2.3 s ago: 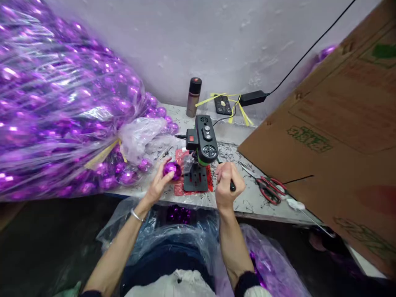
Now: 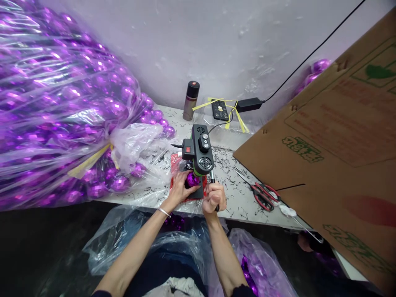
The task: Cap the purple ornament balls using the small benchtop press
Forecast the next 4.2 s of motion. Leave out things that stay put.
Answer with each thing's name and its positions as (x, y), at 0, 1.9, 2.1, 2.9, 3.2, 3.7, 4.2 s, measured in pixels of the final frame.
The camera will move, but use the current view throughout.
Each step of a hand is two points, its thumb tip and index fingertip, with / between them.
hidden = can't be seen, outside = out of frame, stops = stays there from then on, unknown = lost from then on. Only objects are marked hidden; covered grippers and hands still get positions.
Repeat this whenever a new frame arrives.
purple ornament ball: hidden hidden (150, 150) (178, 186) (189, 182) (192, 179) (193, 179)
black press lever handle: (216, 203) (219, 200) (219, 201) (228, 195) (225, 197) (224, 198) (216, 202)
left hand: (196, 185)/(192, 172) (137, 136)/(133, 128) (151, 150)/(149, 140) (185, 184)/(179, 174) (193, 184)/(189, 172) (198, 184)/(192, 168) (197, 185)/(192, 171)
right hand: (215, 195)/(206, 200) (216, 186)/(208, 197) (217, 186)/(208, 197) (223, 177)/(215, 194) (220, 180)/(212, 193) (219, 183)/(212, 196) (215, 193)/(205, 200)

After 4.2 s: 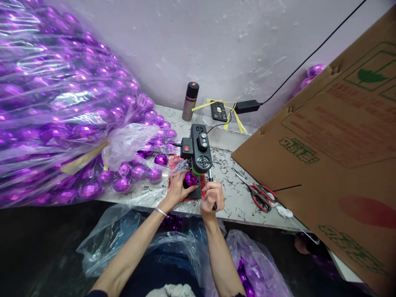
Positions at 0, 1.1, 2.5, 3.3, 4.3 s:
purple ornament ball: (191, 179) (187, 198) hidden hidden hidden
purple ornament ball: (161, 160) (161, 160) (186, 179) (190, 179) (191, 179)
black press lever handle: (213, 202) (219, 200) (218, 200) (225, 197) (215, 203)
left hand: (195, 185)/(190, 172) (174, 186)/(176, 176) (189, 188)/(185, 172) (193, 187)/(188, 172) (194, 187)/(189, 172)
right hand: (213, 192)/(203, 199) (217, 184)/(207, 194) (214, 187)/(205, 196) (222, 179)/(211, 193) (213, 193)/(203, 200)

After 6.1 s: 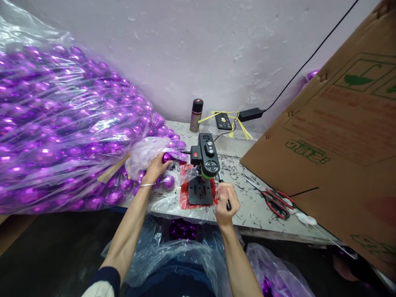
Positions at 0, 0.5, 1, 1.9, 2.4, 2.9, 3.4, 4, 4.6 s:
purple ornament ball: (167, 158) (185, 187) (184, 195) (201, 186) (203, 184) (202, 184) (202, 184) (203, 183) (188, 243)
black press lever handle: (228, 203) (231, 200) (231, 200) (234, 196) (234, 197) (226, 205) (225, 206) (227, 202) (230, 201)
left hand: (171, 162)/(167, 155) (189, 196)/(188, 184) (188, 198)/(182, 187) (204, 192)/(198, 179) (204, 191)/(199, 178) (205, 191)/(199, 179) (205, 191)/(199, 179) (206, 188)/(200, 177) (171, 168)/(171, 168)
right hand: (223, 189)/(217, 201) (225, 184)/(218, 197) (226, 185)/(217, 197) (228, 178)/(223, 195) (226, 180)/(221, 195) (222, 195)/(215, 203) (223, 196)/(214, 203) (226, 192)/(217, 201) (226, 186)/(218, 198)

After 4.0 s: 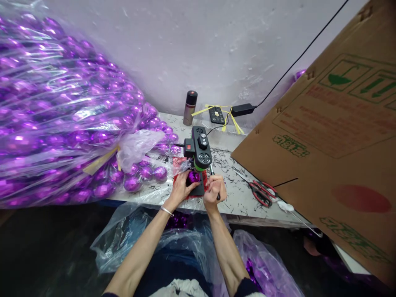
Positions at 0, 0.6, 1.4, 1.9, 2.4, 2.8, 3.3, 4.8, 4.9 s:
purple ornament ball: (194, 177) (179, 232) hidden hidden hidden hidden hidden hidden hidden
purple ornament ball: (160, 174) (160, 174) (164, 163) (185, 179) (190, 178) (194, 178) (193, 180) (189, 208) (189, 208)
left hand: (197, 182)/(192, 171) (163, 162)/(163, 163) (168, 168)/(164, 155) (187, 180)/(183, 171) (192, 183)/(189, 173) (197, 183)/(193, 171) (197, 185)/(191, 173) (179, 195)/(177, 181) (162, 171)/(162, 165)

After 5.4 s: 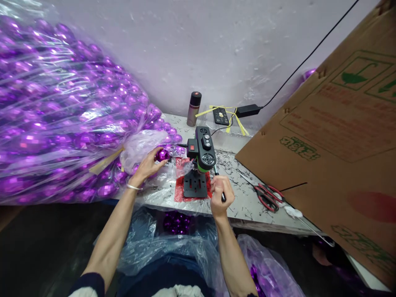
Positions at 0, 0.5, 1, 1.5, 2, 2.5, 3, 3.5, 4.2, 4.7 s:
purple ornament ball: (162, 155) (181, 180) (194, 180) (196, 180) (197, 179) (198, 179) (199, 179) (190, 204) hidden hidden
black press lever handle: (223, 195) (227, 190) (225, 192) (225, 193) (224, 194) (219, 197) (214, 198) (225, 193) (223, 194) (222, 196)
left hand: (168, 160)/(164, 149) (177, 178)/(184, 181) (199, 185)/(192, 173) (200, 186)/(194, 174) (201, 185)/(194, 173) (201, 185)/(195, 173) (201, 183)/(196, 172) (192, 208)/(186, 188) (173, 152)/(167, 145) (175, 163)/(171, 151)
right hand: (219, 181)/(211, 192) (222, 175)/(213, 187) (220, 179)/(211, 188) (220, 180)/(213, 190) (219, 182)/(212, 191) (218, 190)/(209, 196) (214, 191)/(207, 197) (222, 176)/(215, 191) (220, 180)/(212, 192) (219, 181)/(211, 191)

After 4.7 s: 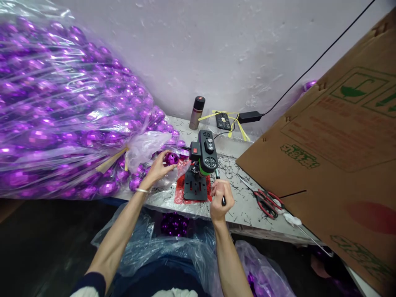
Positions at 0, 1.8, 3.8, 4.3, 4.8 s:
purple ornament ball: (171, 159) hidden (193, 180) (196, 182) (198, 183)
black press lever handle: (223, 199) (226, 187) (226, 187) (226, 187) (227, 197)
right hand: (220, 184)/(211, 194) (211, 220)/(215, 207) unknown

